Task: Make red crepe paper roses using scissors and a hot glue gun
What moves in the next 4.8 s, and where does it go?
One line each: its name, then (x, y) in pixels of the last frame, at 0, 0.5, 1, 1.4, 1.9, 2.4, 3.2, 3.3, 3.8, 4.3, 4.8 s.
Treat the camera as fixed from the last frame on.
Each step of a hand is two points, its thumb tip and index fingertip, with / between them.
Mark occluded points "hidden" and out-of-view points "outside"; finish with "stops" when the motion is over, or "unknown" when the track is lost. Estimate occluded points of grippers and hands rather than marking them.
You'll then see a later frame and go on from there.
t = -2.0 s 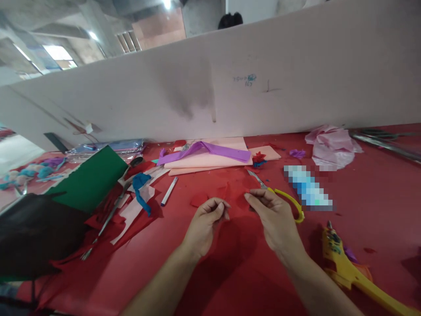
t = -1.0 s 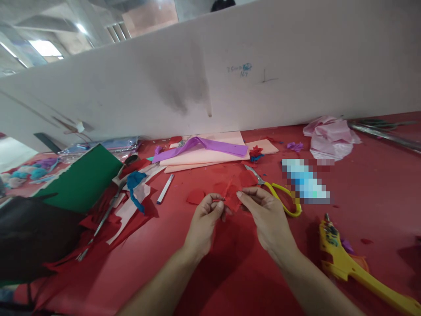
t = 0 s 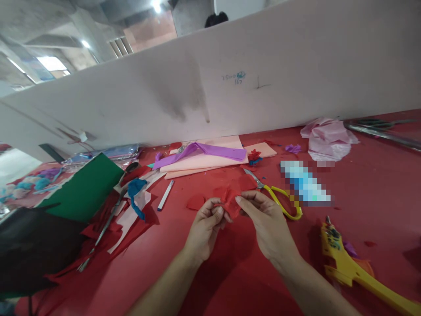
left hand: (224, 210)/(223, 204) (225, 209)/(222, 204) (227, 209)/(225, 203) (227, 210)/(228, 205) (224, 212)/(228, 200) (220, 206)/(224, 201) (224, 201)/(221, 202) (225, 204)/(222, 202) (226, 208)/(223, 203) stops

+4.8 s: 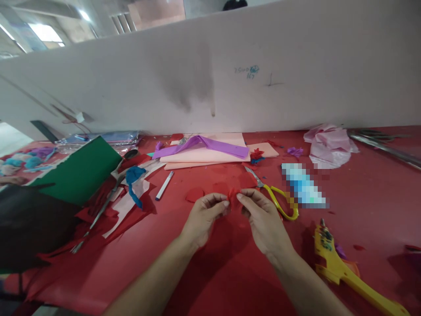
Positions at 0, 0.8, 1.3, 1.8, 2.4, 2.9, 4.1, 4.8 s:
red crepe paper rose bud: (233, 197) (233, 199) (233, 200) (233, 200) (234, 201) (236, 206) (235, 210) (233, 209)
left hand: (229, 203)/(226, 201) (229, 207)/(224, 202) (229, 206)/(231, 203) (230, 205)/(230, 202) (231, 207)/(229, 204) (231, 210)/(231, 209) (230, 213)/(230, 211) (228, 211)/(233, 208)
right hand: (238, 194)/(241, 195) (237, 195)/(241, 196) (238, 195)/(241, 196) (238, 196)/(241, 195) (237, 196)/(240, 196) (235, 198)/(233, 197) (234, 200)/(233, 203) (236, 197)/(235, 200)

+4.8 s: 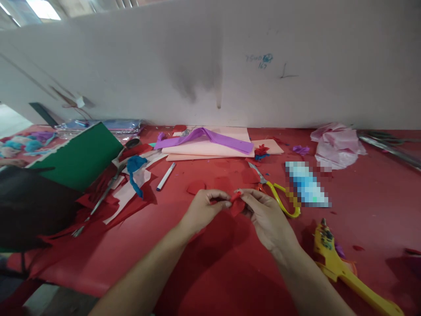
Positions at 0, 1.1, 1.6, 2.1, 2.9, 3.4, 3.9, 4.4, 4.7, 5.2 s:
red crepe paper rose bud: (236, 203) (234, 198) (234, 199) (232, 197) (231, 197) (229, 197) (228, 197) (224, 192) stops
left hand: (231, 205)/(235, 202) (231, 206)/(233, 204) (234, 209)/(232, 204) (233, 208)/(228, 202) (236, 207)/(229, 204) (237, 207)/(229, 203) (234, 205)/(226, 202) (230, 202)/(224, 199) stops
right hand: (240, 191)/(239, 194) (239, 195)/(242, 187) (240, 194)/(242, 186) (236, 199)/(241, 187) (237, 198)/(241, 187) (234, 202)/(240, 187) (241, 200)/(243, 186) (225, 204)/(223, 202) stops

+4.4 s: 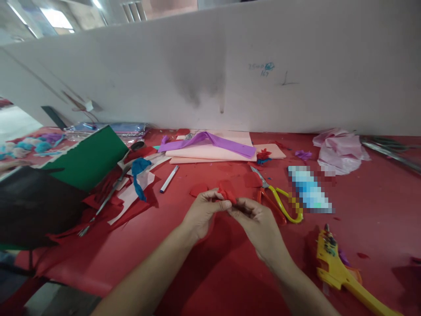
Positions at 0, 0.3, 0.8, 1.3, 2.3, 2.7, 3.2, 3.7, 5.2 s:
red crepe paper rose bud: (227, 195) (227, 192) (226, 193) (227, 196) (239, 214) (240, 222) (240, 223) (242, 225) (230, 196)
left hand: (233, 205)/(227, 202) (230, 202)/(227, 199) (230, 203)/(226, 200) (230, 201)/(231, 203) (240, 220)/(237, 222) (239, 228)/(238, 230) (236, 230)/(237, 230) (238, 232)/(236, 233) (232, 203)/(225, 201)
right hand: (228, 207)/(226, 205) (228, 207)/(227, 206) (227, 209)/(224, 206) (228, 206)/(223, 203) (244, 206)/(242, 207) (241, 212)/(240, 217) (245, 213)/(242, 209) (243, 215)/(239, 206) (229, 209)/(235, 201)

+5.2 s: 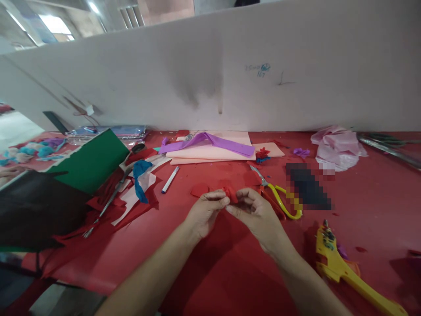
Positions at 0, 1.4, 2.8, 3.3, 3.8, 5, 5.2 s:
left hand: (232, 201)/(226, 199) (217, 196)/(218, 195) (217, 192)/(218, 197) (230, 198)/(232, 196) (231, 200)/(231, 201) (230, 199)/(235, 196) (230, 198)/(237, 198)
right hand: (229, 206)/(235, 199) (240, 205)/(231, 199) (231, 203)/(232, 201) (231, 201)/(232, 198) (231, 204)/(229, 202) (236, 204)/(234, 202) (236, 203)/(233, 201)

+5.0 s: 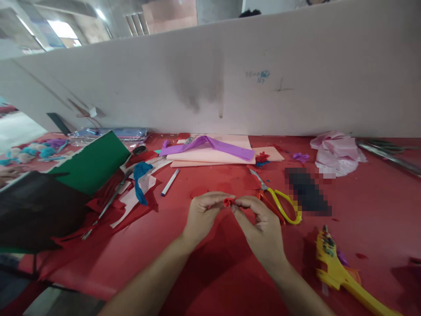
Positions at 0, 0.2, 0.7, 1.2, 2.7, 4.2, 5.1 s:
red crepe paper rose bud: (228, 203) (229, 202) (228, 202) (224, 200) (230, 194) (216, 231) (222, 222)
yellow hot glue gun: (335, 269) (335, 269) (335, 269) (335, 269) (335, 269) (336, 271) (253, 242)
left hand: (230, 203)/(235, 199) (230, 202)/(236, 202) (228, 201)/(235, 203) (227, 200)/(229, 202) (229, 200)/(226, 195) (219, 243)/(216, 238) (214, 226)/(219, 228)
right hand: (235, 208)/(233, 206) (236, 207)/(233, 205) (236, 208)/(232, 207) (232, 211)/(230, 204) (235, 204)/(234, 199) (356, 292)/(342, 263) (254, 255)/(253, 260)

